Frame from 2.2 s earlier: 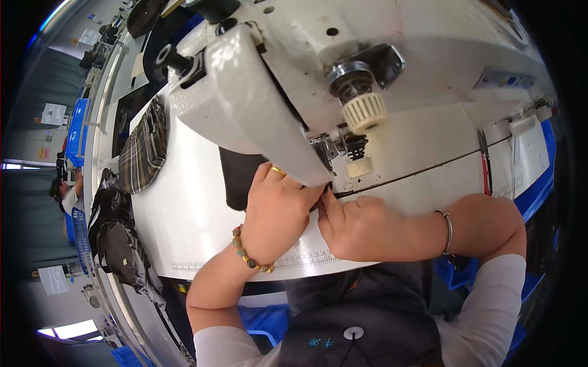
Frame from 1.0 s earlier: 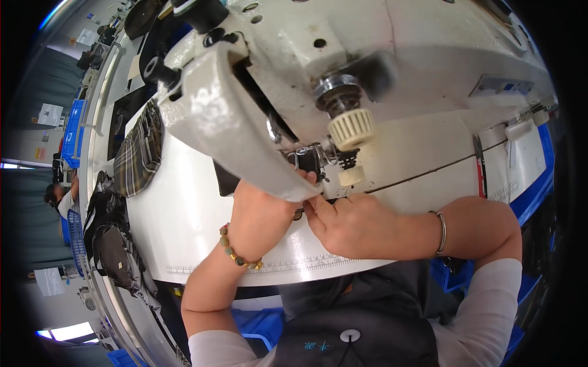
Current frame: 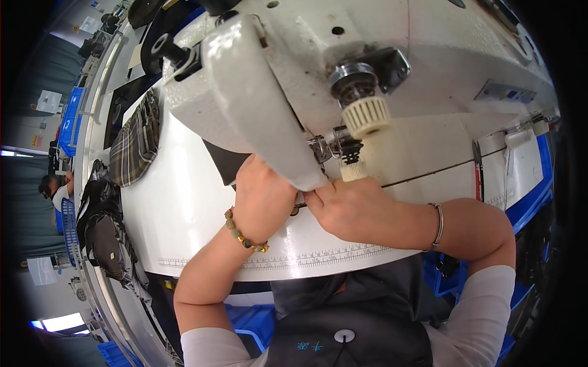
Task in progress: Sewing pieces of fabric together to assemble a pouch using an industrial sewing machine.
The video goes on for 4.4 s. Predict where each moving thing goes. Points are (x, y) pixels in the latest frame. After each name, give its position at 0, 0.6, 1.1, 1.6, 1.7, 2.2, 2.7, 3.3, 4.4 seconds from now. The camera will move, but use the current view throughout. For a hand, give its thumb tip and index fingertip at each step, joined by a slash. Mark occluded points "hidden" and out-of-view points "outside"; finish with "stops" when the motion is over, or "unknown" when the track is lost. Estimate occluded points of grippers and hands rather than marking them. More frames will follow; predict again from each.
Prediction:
dark lined pouch panel with sticker: (230, 162) (213, 169) (229, 169) (252, 175) (246, 184) (295, 252) (292, 255) (292, 257) (281, 250)
left hand: (292, 177)/(303, 158) (291, 193)/(308, 169) (296, 189)/(308, 169) (275, 165)/(273, 151) (281, 174)/(269, 157) (290, 213)/(281, 182) (291, 209)/(279, 197) (295, 212)/(292, 199) (288, 209)/(292, 202)

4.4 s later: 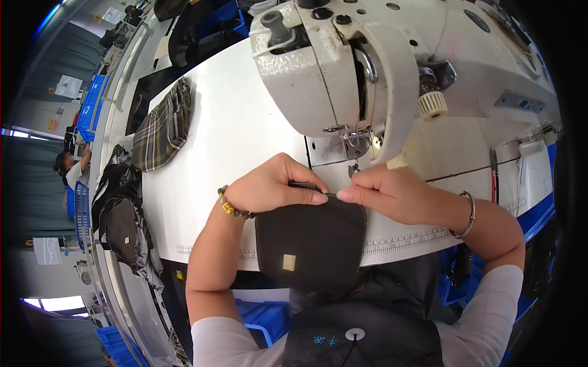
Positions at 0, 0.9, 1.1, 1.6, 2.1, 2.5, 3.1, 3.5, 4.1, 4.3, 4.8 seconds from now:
dark lined pouch panel with sticker: (311, 240) (269, 188) (266, 172) (264, 153) (262, 147) (263, 148) (279, 180) (306, 198) stops
left hand: (321, 201)/(324, 195) (320, 179)/(328, 155) (318, 158)/(324, 141) (333, 148)/(328, 146) (339, 141)/(327, 136) (324, 167)/(340, 157) (331, 173)/(341, 152) (355, 279)/(345, 213) (330, 271)/(339, 256) (333, 267)/(340, 253) (335, 268)/(337, 262)
right hand: (347, 199)/(356, 195) (350, 192)/(336, 175) (358, 178)/(345, 159) (367, 173)/(352, 151) (369, 182)/(353, 157) (366, 185)/(352, 162) (371, 179)/(358, 161) (368, 181)/(373, 179) (373, 208)/(377, 206) (367, 218)/(375, 215) (368, 250)/(367, 237)

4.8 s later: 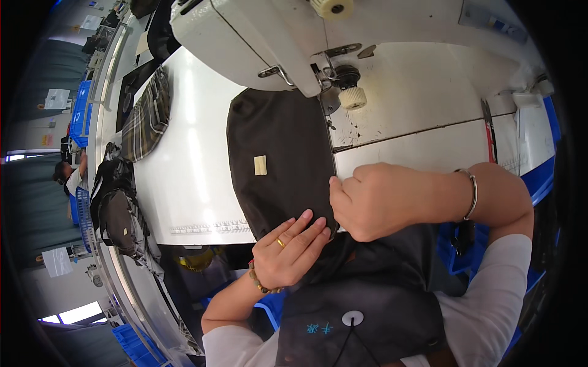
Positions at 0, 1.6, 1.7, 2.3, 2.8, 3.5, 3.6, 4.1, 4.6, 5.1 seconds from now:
dark lined pouch panel with sticker: (280, 165) (273, 144) (273, 142) (271, 139) (254, 130) (239, 149) (248, 156) (253, 158) (253, 147) (306, 175)
left hand: (322, 235)/(322, 228) (312, 150)/(324, 124) (311, 147)/(322, 122) (317, 171)/(323, 157) (311, 145)/(317, 131) (325, 145)/(315, 124) (336, 155)/(322, 123) (336, 162)/(327, 136) (322, 146)/(323, 129) (327, 230)/(330, 214)
right hand: (355, 213)/(352, 199) (341, 163)/(341, 151) (340, 161)/(341, 149) (352, 159)/(352, 156) (351, 130)/(348, 128) (351, 116)/(355, 114) (353, 117)/(355, 114) (352, 136)/(354, 134) (349, 125)/(354, 121) (387, 203)/(374, 186)

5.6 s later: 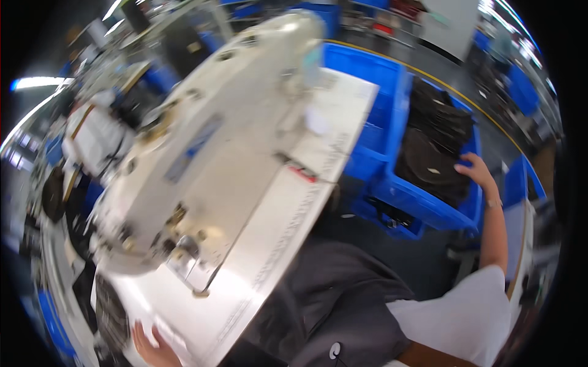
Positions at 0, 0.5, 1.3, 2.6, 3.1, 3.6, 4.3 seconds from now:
plaid fabric piece: (110, 314) (106, 317) (121, 333) (186, 321) (188, 322) (182, 329) (168, 291)
dark lining piece with gray back: outside outside outside outside outside hidden (190, 330)
left hand: (147, 327)/(136, 321) (116, 310)/(110, 310) (138, 319)/(137, 320) outside outside unknown
right hand: (459, 168)/(464, 157) (413, 137)/(412, 125) (220, 288)/(221, 281) (218, 287)/(210, 281) (220, 284)/(209, 280) (214, 289)/(209, 293) (211, 300)/(199, 298)

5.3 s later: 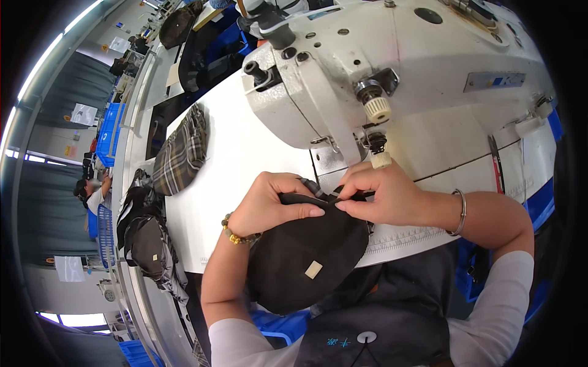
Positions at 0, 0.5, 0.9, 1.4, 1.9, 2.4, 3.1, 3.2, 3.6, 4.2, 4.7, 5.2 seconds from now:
plaid fabric piece: (313, 189) (315, 192) (311, 193) (365, 223) (357, 223) (348, 218) (335, 210) (336, 209) (338, 212) (335, 204) hidden hidden
left hand: (318, 214)/(315, 202) (323, 209)/(316, 208) (329, 207)/(321, 199) (327, 209)/(324, 205) (322, 208)/(319, 199) (318, 210)/(314, 202) (298, 199)/(290, 198) (296, 193)/(290, 194) (300, 199)/(293, 198) (300, 195)/(293, 195) (295, 198)/(288, 199) (293, 199)/(285, 200)
right hand: (343, 208)/(346, 203) (344, 206)/(352, 201) (345, 209)/(350, 203) (339, 203)/(348, 198) (331, 202)/(341, 201) (338, 216)/(341, 210) (338, 212)/(338, 193) (340, 211)/(338, 195) (334, 208)/(336, 193) (337, 223)/(343, 213) (339, 207)/(354, 206) (338, 206)/(349, 203)

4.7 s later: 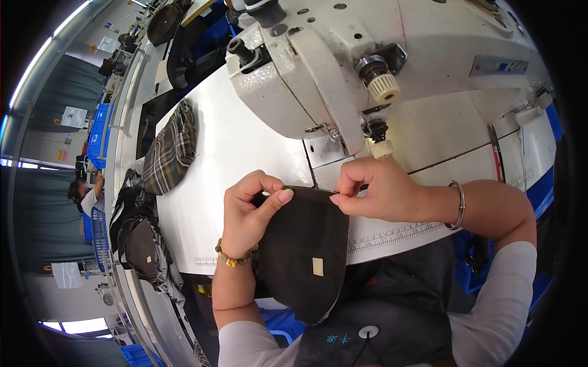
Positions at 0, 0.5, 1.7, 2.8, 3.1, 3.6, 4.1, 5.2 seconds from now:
plaid fabric piece: hidden hidden hidden (249, 158) (239, 134) (244, 151) (244, 153) (246, 165)
dark lining piece with gray back: (301, 253) (303, 252) (282, 223) (296, 176) (258, 162) (263, 179) (263, 177) (271, 181)
left hand: (289, 193)/(282, 194) (287, 193)/(279, 195) (321, 154)/(318, 148) (314, 183)/(319, 155) (297, 171)/(321, 154) (308, 180)/(324, 156) (317, 167)/(333, 148) (330, 170)/(341, 153)
right hand: (336, 201)/(352, 200) (335, 200)/(347, 196) (353, 202)/(352, 195) (363, 173)/(344, 155) (364, 168)/(344, 150) (352, 192)/(336, 177) (355, 195)/(341, 178) (361, 188)/(363, 185)

